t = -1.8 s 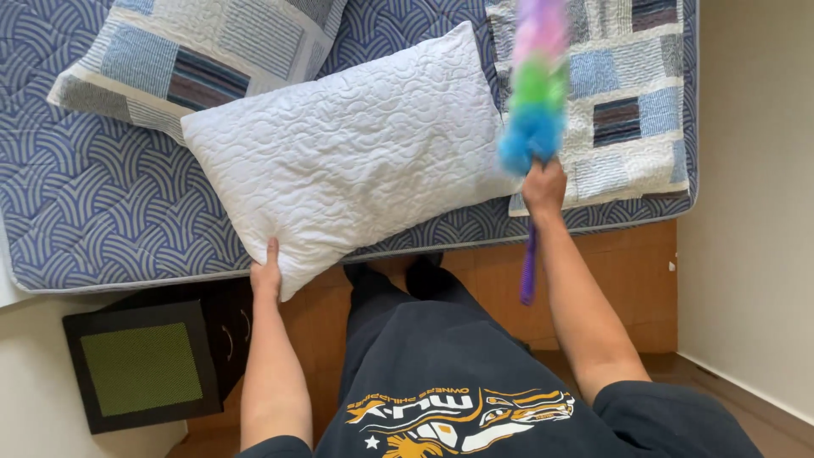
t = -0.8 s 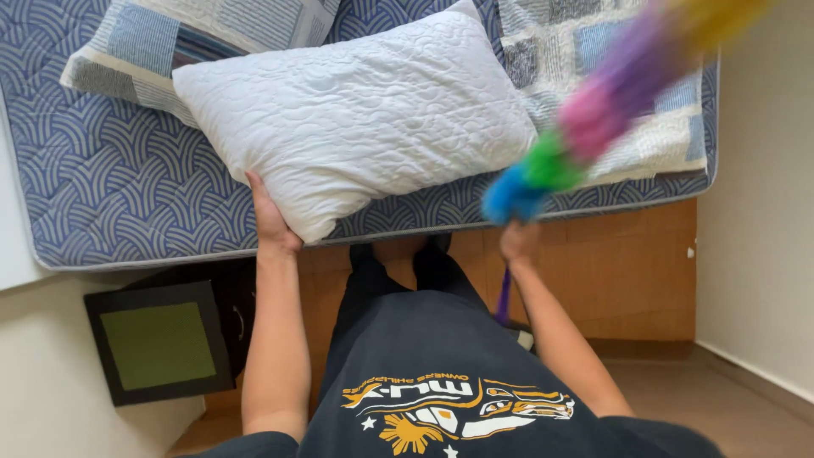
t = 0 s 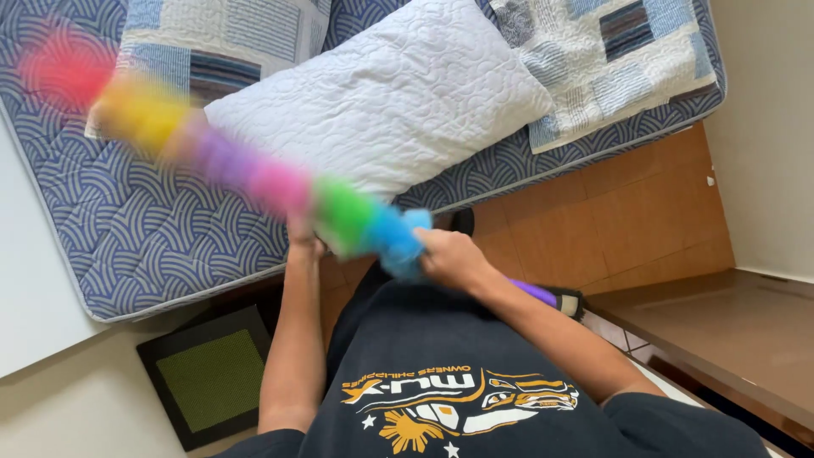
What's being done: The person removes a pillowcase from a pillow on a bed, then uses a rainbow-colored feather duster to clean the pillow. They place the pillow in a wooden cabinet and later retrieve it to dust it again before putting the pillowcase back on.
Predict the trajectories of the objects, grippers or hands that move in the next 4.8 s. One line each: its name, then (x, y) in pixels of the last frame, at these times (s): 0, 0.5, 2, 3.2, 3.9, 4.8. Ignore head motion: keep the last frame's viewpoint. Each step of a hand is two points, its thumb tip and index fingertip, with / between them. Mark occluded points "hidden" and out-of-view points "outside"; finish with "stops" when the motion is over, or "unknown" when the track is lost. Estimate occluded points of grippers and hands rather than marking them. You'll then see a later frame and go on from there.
white quilted pillow: (379, 112) (374, 114) (379, 126) (375, 105) (326, 117) (340, 165)
rainbow feather duster: (286, 191) (496, 90) (421, 47) (255, 238) (289, 253) (456, 104)
left hand: (281, 186)/(313, 174) (277, 188)/(313, 164) (307, 218)/(322, 222) (298, 205)/(317, 193) (247, 205)/(275, 182) (242, 195)/(248, 188)
right hand: (421, 238)/(416, 235) (490, 195)/(496, 205) (444, 170)/(448, 176) (412, 220)/(413, 219) (431, 206)/(437, 208) (482, 177)/(500, 179)

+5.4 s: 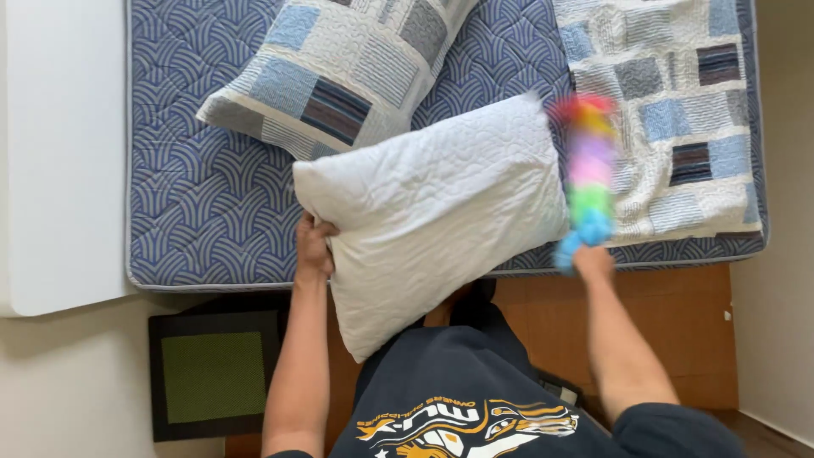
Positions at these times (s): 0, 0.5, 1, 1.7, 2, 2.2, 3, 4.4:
white quilted pillow: (426, 210) (428, 205) (423, 195) (500, 107) (447, 142) (441, 143) (441, 146) (452, 147)
rainbow feather duster: (589, 181) (470, 166) (452, 202) (664, 137) (541, 221) (520, 219) (537, 132) (708, 77)
left hand: (336, 230)/(329, 198) (316, 161)/(335, 146) (307, 135)/(330, 121) (432, 110)/(421, 137) (378, 239)/(378, 225) (360, 242)/(364, 243) (375, 228)/(383, 216) (375, 238)/(378, 228)
right hand: (575, 238)/(589, 250) (534, 246)/(527, 256) (516, 276)/(512, 285) (612, 219)/(597, 225) (549, 287)/(553, 292) (519, 302)/(523, 302) (501, 225)/(495, 236) (621, 169)/(608, 186)

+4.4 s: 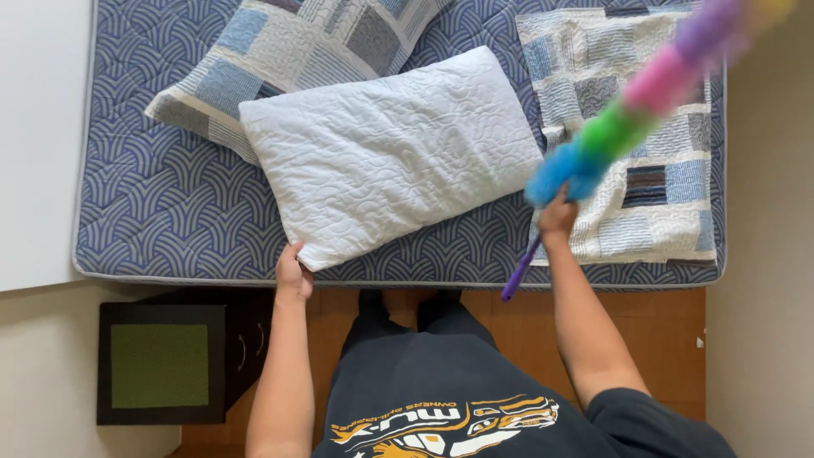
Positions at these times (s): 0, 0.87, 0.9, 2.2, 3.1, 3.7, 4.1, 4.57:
white quilted pillow: (388, 155) (390, 149) (388, 151) (383, 158) (374, 171) (372, 176) (376, 185) (380, 190)
rainbow feather duster: (642, 99) (301, 198) (301, 200) (549, 125) (448, 171) (484, 157) (299, 192) (334, 159)
left hand: (299, 241)/(306, 231) (296, 228)/(306, 217) (296, 229)/(307, 218) (294, 240)/(301, 233) (295, 245)/(312, 256) (293, 253)/(285, 251) (277, 205)/(279, 203) (276, 252)/(281, 257)
right hand: (556, 187)/(548, 203) (371, 254)/(381, 264) (374, 256)/(387, 267) (521, 207)/(508, 229) (456, 257)/(463, 266) (474, 223)/(483, 237) (410, 237)/(410, 241) (402, 248)/(407, 251)

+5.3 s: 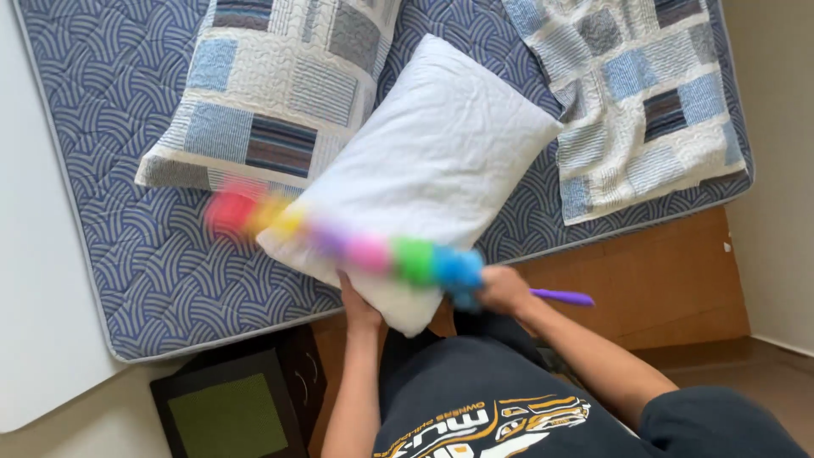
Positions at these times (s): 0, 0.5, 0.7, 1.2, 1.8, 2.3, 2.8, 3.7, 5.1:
white quilted pillow: (410, 184) (383, 202) (407, 204) (414, 222) (409, 216) (405, 298) (416, 446) outside outside
rainbow feather duster: (369, 252) (528, 147) (416, 234) (563, 31) (534, 35) (534, 35) hidden hidden hidden
left hand: (344, 269)/(370, 260) (313, 269)/(342, 250) (330, 288)/(354, 271) (352, 327)/(362, 313) (352, 333)/(357, 336) outside/(418, 450) outside outside outside
right hand: (470, 283)/(473, 281) (529, 233)/(543, 234) (512, 217)/(511, 221) (568, 114)/(591, 89) (483, 115)/(500, 100) (428, 147)/(420, 146) (333, 324)/(322, 311) outside outside

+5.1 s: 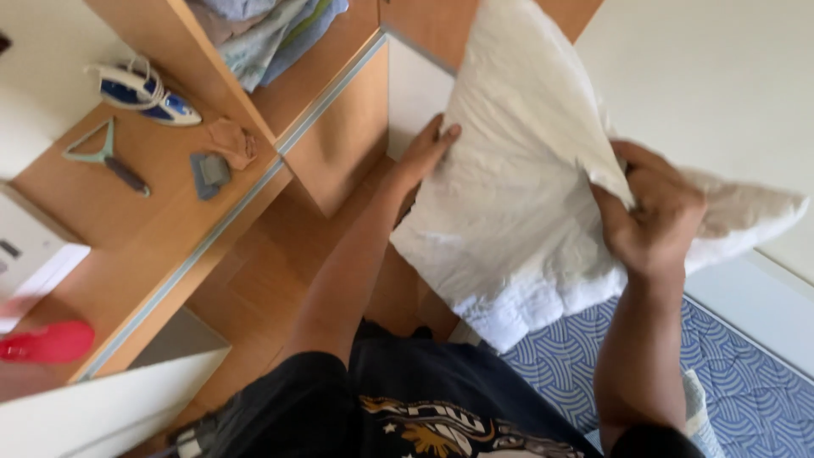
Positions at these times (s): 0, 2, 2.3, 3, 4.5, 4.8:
white quilted pillow: (541, 184) outside outside outside hidden hidden
left hand: (463, 120)/(461, 108) outside outside outside outside outside

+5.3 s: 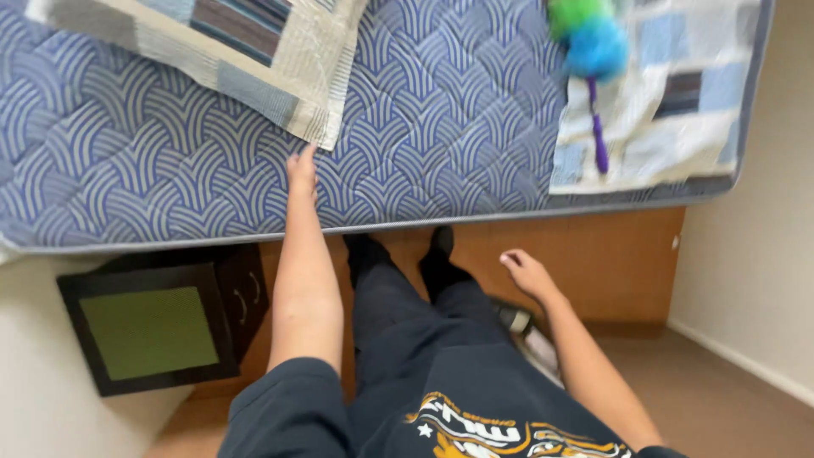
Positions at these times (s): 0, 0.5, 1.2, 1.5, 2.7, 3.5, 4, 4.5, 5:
rainbow feather duster: (588, 32) (588, 32) (578, 48) (512, 44) (505, 13) (505, 13) (505, 13) (505, 13) (471, 117)
pillow in patchwork pillowcase: (223, 38) (250, 28) (358, 83) (333, 126) (293, 124) (318, 109) (332, 100) (263, 55) (352, 102)
left hand: (316, 143)/(308, 151) (302, 109)/(306, 104) (373, 198)/(380, 179) (247, 297)/(250, 218) (300, 209)/(255, 185) (400, 160)/(390, 154) (351, 119)/(342, 116) (241, 191)/(252, 157) (217, 195)/(249, 184)
right hand: (500, 260)/(502, 258) (496, 199)/(498, 193) (550, 131)/(557, 126) (438, 163)/(454, 139) (420, 215)/(436, 195) (439, 168)/(446, 161) (469, 107)/(466, 94) (216, 208)/(196, 158) (419, 167)/(441, 168)

